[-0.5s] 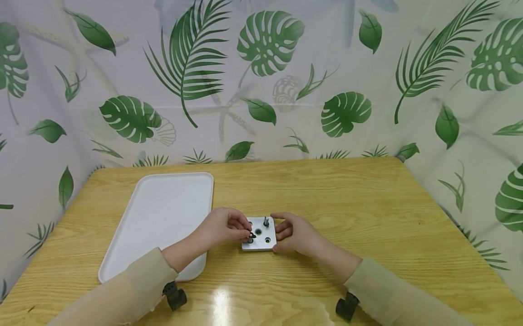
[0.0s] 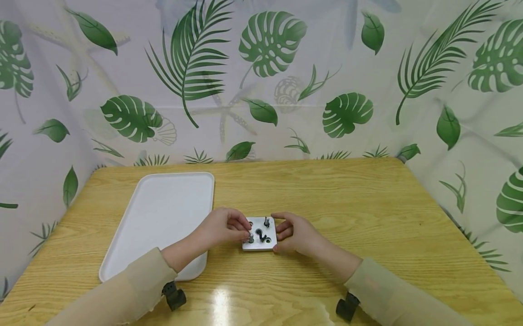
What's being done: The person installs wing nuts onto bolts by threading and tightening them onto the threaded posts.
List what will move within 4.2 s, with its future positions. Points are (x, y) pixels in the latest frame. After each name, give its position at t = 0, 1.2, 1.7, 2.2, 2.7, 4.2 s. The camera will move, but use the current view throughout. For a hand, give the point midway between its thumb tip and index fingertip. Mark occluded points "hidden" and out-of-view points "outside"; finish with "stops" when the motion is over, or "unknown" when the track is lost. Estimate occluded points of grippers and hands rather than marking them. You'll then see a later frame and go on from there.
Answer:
black wing nut: (263, 239) (271, 240) (271, 240) (273, 244) (269, 232) (254, 235)
left hand: (259, 227) (282, 236) (281, 239) (276, 236) (276, 225) (261, 229)

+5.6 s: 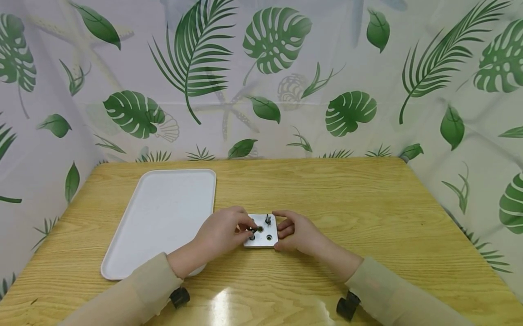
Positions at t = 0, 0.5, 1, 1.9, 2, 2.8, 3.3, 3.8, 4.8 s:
left hand: (263, 226) (263, 227) (263, 228) (262, 227) (261, 225) (247, 212) (254, 218) (256, 222) (257, 222)

